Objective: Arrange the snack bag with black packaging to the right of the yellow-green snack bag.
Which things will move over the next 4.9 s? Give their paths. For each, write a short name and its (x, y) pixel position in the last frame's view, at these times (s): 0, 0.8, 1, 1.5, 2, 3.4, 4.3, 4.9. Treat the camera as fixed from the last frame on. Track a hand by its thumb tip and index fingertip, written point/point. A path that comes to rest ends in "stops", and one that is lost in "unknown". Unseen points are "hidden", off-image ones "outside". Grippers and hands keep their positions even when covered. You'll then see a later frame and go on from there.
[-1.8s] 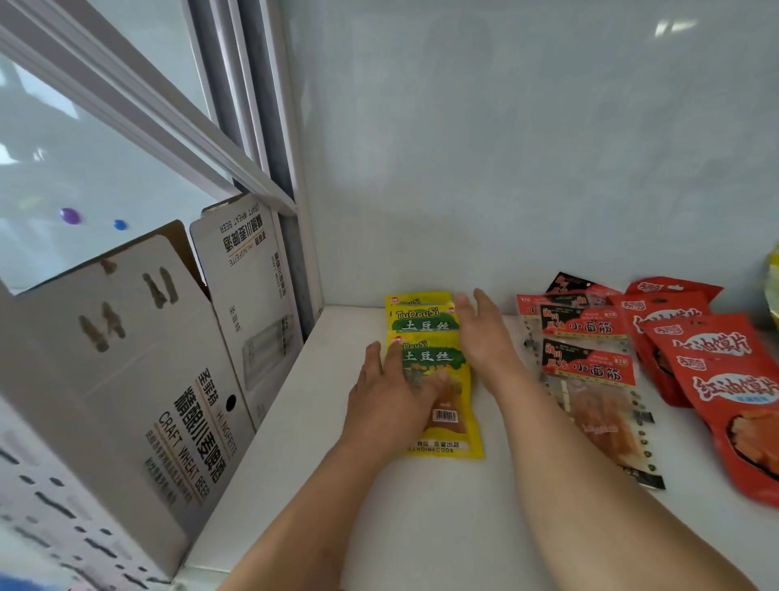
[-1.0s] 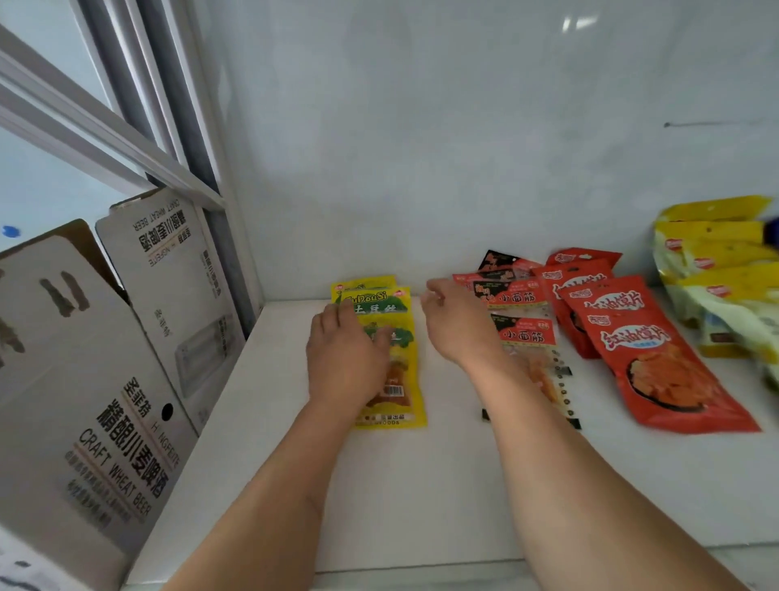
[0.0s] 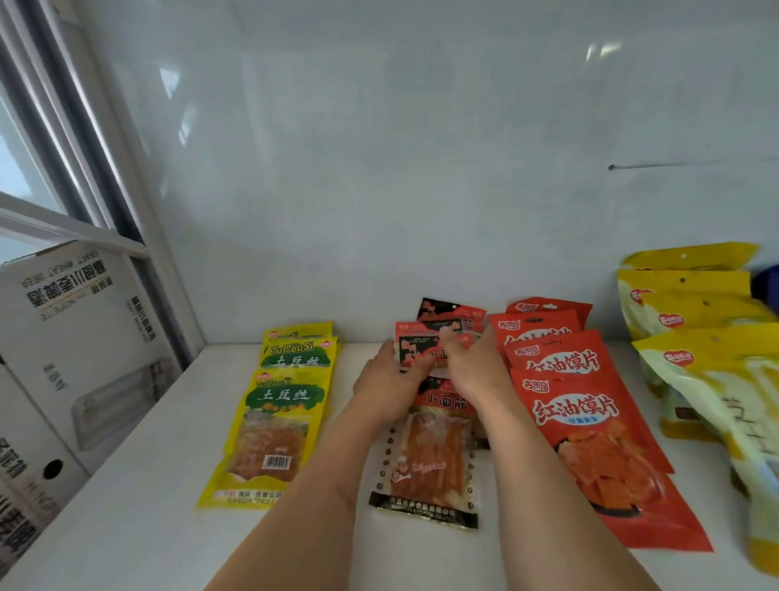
stack of clear snack bags with black-red tops: (432, 420) (422, 432) (423, 431) (425, 432) (411, 432) stops
left hand: (435, 353)/(410, 346) (410, 376)/(387, 355) (417, 398)/(385, 366) (421, 414)/(395, 389) (495, 378)/(447, 346) (603, 421)/(525, 374) (592, 446)/(536, 398) (637, 419)/(568, 368)
right hand: (444, 323)/(492, 318) (439, 346)/(444, 333) (423, 349)/(424, 340) (423, 358)/(427, 349) (543, 358)/(551, 337) (528, 314)/(548, 299) (528, 341)/(531, 327) (667, 322)/(650, 316)

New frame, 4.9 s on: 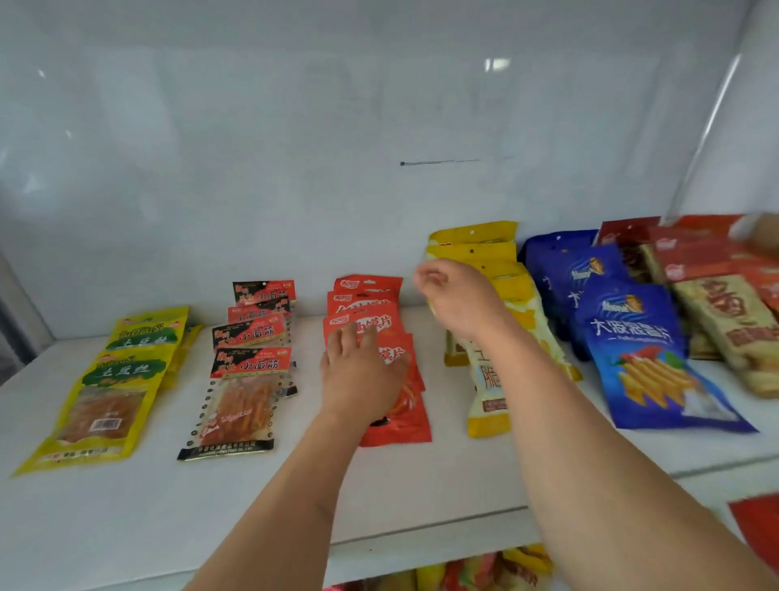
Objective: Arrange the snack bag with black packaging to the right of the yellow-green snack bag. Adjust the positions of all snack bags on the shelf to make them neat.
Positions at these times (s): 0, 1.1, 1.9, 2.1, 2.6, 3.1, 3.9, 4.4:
stack of yellow cheese crisp bags: (505, 341) (488, 347) (491, 349) (490, 360) (493, 365) (487, 364) (489, 366) (492, 360)
left hand: (404, 348)/(368, 319) (491, 305)/(474, 309) (488, 303)/(487, 310) (491, 302)/(468, 312) (483, 309)/(438, 284) (477, 313)/(451, 302) (545, 378)/(503, 335) (545, 379)/(503, 339)
right hand: (414, 274)/(415, 273) (505, 298)/(520, 308) (507, 300)/(520, 314) (509, 312)/(524, 322) (510, 290)/(536, 288) (491, 295)/(514, 299) (460, 284)/(471, 273) (471, 278)/(479, 263)

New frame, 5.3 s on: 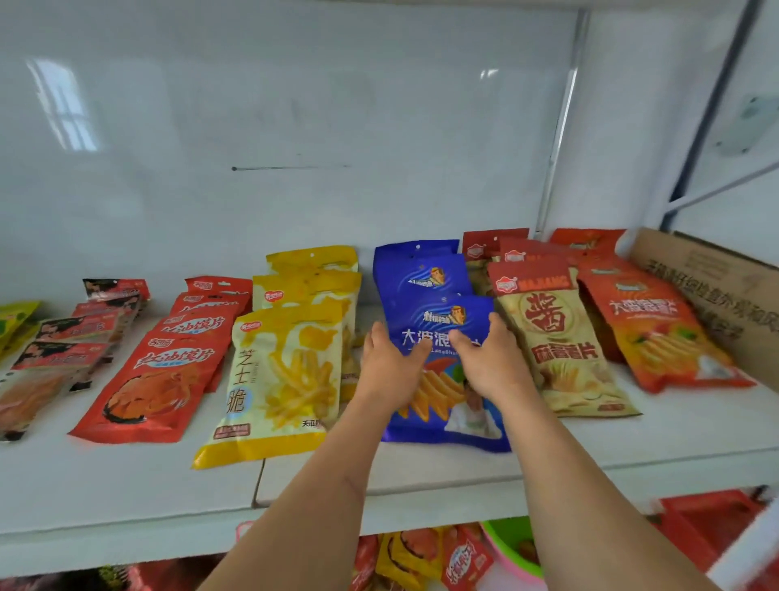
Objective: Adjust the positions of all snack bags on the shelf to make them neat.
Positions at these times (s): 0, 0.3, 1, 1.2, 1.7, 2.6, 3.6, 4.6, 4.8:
stack of blue chip bags: (436, 353) (446, 342) (452, 357) (451, 357) (462, 353) (454, 357) (446, 361) stops
stack of beige-red MAJIANG chip bags: (554, 331) (554, 331) (554, 331) (554, 331) (554, 331) (554, 331) (559, 338) (525, 351) (523, 354)
left hand: (430, 338)/(387, 322) (425, 329)/(392, 320) (422, 318)/(400, 326) (419, 317)/(381, 305) (472, 352)/(441, 332) (463, 359)/(434, 338) (582, 318)/(526, 309) (547, 296)/(525, 308) (543, 296)/(508, 309)
right hand: (448, 328)/(480, 318) (450, 313)/(482, 292) (450, 312)/(467, 324) (450, 310)/(471, 321) (416, 286)/(429, 266) (445, 281)/(456, 276) (586, 284)/(601, 277) (544, 278)/(537, 289) (542, 284)/(541, 295)

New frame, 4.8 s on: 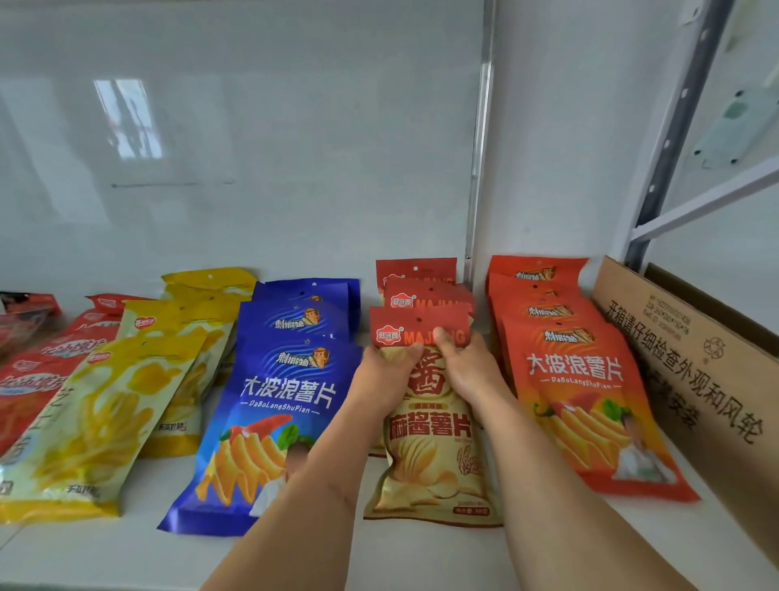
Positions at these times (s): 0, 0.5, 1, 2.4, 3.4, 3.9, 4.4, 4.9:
stack of orange chip bags: (581, 388) (581, 388) (581, 388) (581, 388) (565, 390) (572, 425) (579, 419) (595, 413)
left hand: (425, 341)/(398, 350) (431, 371)/(392, 338) (442, 407)/(403, 361) (490, 372)/(447, 322) (551, 337)/(527, 351) (549, 359)/(503, 371) (553, 348)/(503, 356) (637, 435)/(585, 374)
right hand: (436, 324)/(451, 334) (423, 297)/(459, 271) (397, 314)/(419, 294) (487, 282)/(498, 262) (566, 341)/(583, 347) (578, 364)/(600, 362) (587, 354)/(610, 358) (563, 300)/(581, 293)

